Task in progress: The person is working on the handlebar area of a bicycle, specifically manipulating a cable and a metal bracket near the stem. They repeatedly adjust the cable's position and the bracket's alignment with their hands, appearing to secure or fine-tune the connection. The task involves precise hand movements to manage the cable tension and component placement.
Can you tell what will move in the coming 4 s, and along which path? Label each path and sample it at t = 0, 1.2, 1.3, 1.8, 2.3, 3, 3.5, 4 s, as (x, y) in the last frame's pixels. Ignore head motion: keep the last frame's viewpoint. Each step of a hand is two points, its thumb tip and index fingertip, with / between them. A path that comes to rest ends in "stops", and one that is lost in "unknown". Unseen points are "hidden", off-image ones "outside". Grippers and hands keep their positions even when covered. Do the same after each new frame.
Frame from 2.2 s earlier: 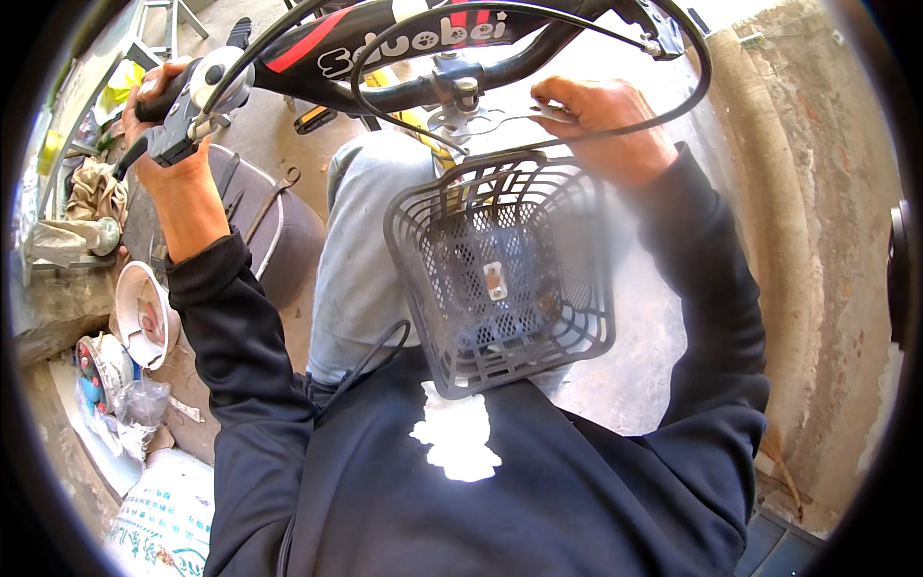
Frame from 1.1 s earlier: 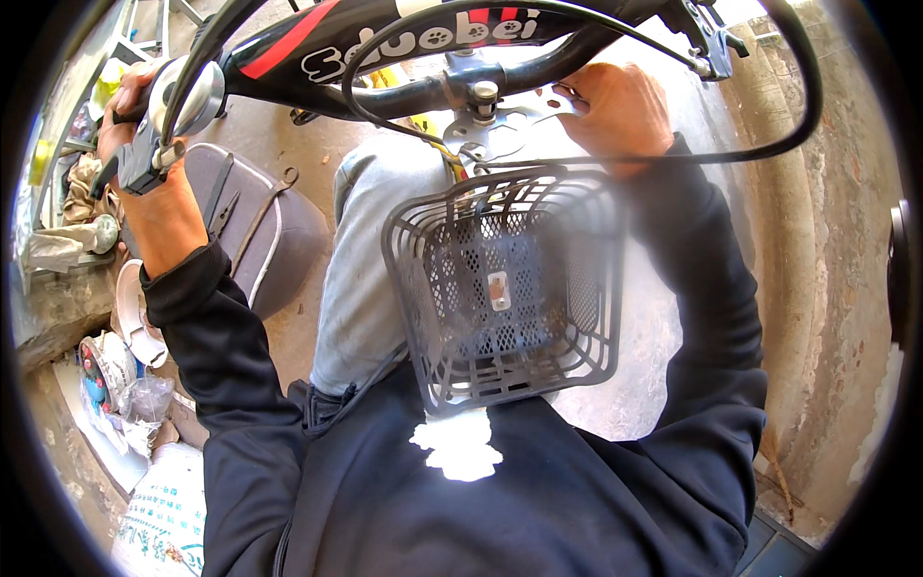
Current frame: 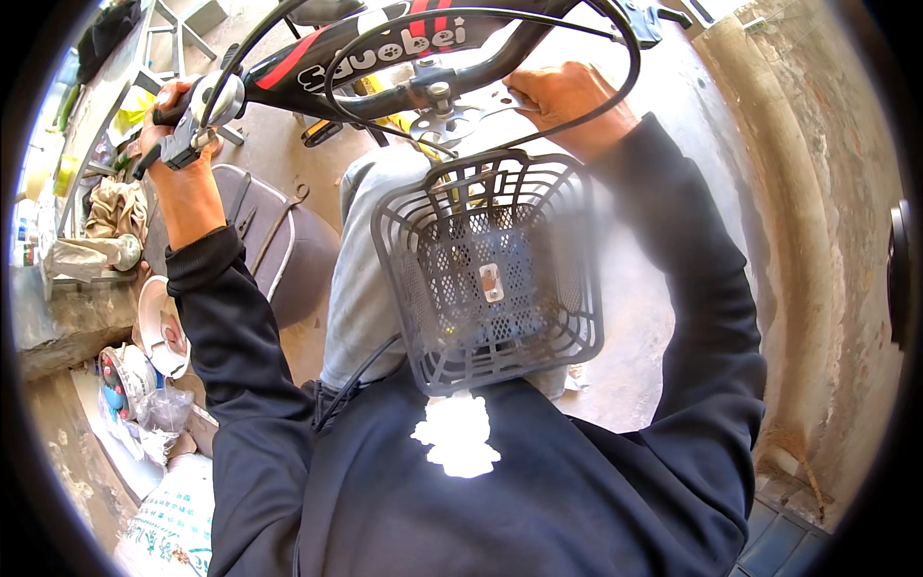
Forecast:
flat silver multi-hole wrench: (482, 111) (502, 128) (504, 127) (504, 132) (500, 129) (489, 125) stops
left hand: (161, 94)/(154, 108) (359, 171)/(356, 160) (394, 176)/(388, 156) (458, 155)/(430, 146) (460, 157)/(431, 132) (446, 145)/(420, 121) (451, 144)/(431, 117) (452, 132)/(431, 120)
right hand: (511, 92)/(517, 85) (545, 115)/(548, 111) (547, 121)/(551, 115) (554, 136)/(558, 127) (560, 128)/(562, 122) (545, 121)/(535, 99) stops

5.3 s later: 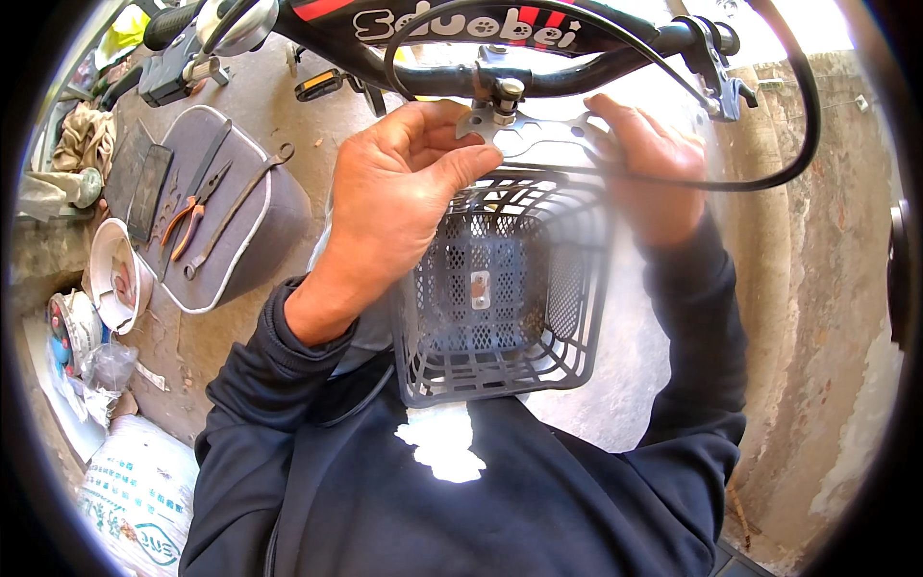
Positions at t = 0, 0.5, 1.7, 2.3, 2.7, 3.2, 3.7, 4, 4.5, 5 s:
flat silver multi-hole wrench: (541, 133) (536, 137) (537, 121) (537, 124) (534, 134) (535, 127) (533, 128) (527, 130) stops
left hand: (489, 155)/(473, 115) (495, 156)/(469, 114) (502, 152)/(473, 118) (499, 157)/(474, 110) (504, 160)/(479, 115) (501, 160)/(479, 113) (502, 157)/(479, 110) (416, 139)/(402, 119) (332, 3)/(402, 49) (326, 20)/(394, 56)
right hand: (595, 132)/(595, 107) (566, 145)/(569, 120) (560, 125)/(567, 99) (572, 118)/(575, 100) (568, 132)/(561, 104) (566, 116)/(568, 103) (557, 119)/(553, 99) (554, 115)/(545, 100) (552, 117)/(545, 99) (546, 114)/(539, 95)

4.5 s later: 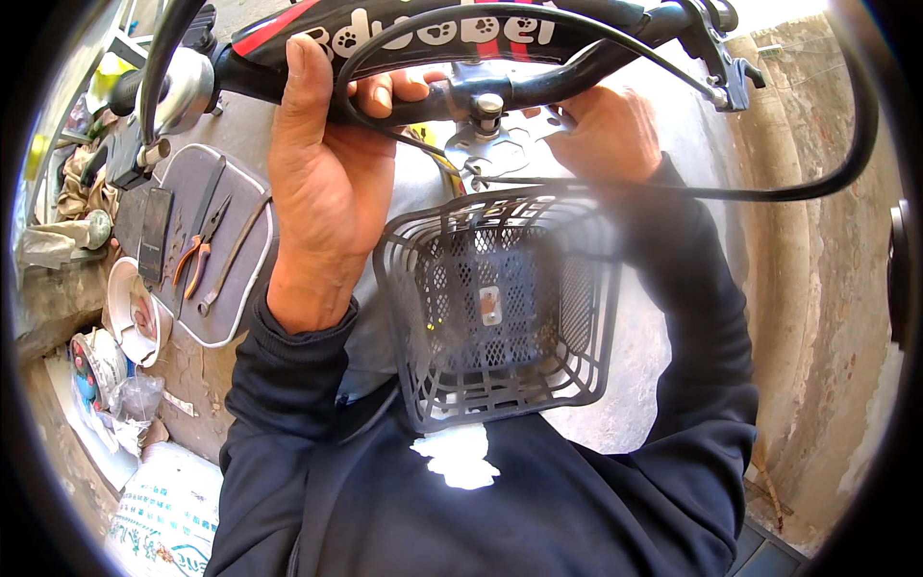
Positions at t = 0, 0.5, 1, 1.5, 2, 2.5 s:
flat silver multi-hole wrench: (515, 141) (518, 141) (515, 136) (509, 125) (504, 126) (505, 132)
left hand: (277, 48)/(362, 81) (273, 68)/(358, 88) (283, 66)/(369, 57) (291, 56)/(359, 59) (308, 112)/(361, 87) (482, 203)/(444, 169)
right hand: (547, 121)/(539, 102) (541, 118)/(532, 97) (531, 112)/(514, 85) (529, 108)/(504, 70) (527, 112)/(507, 92) (539, 129)/(532, 100)

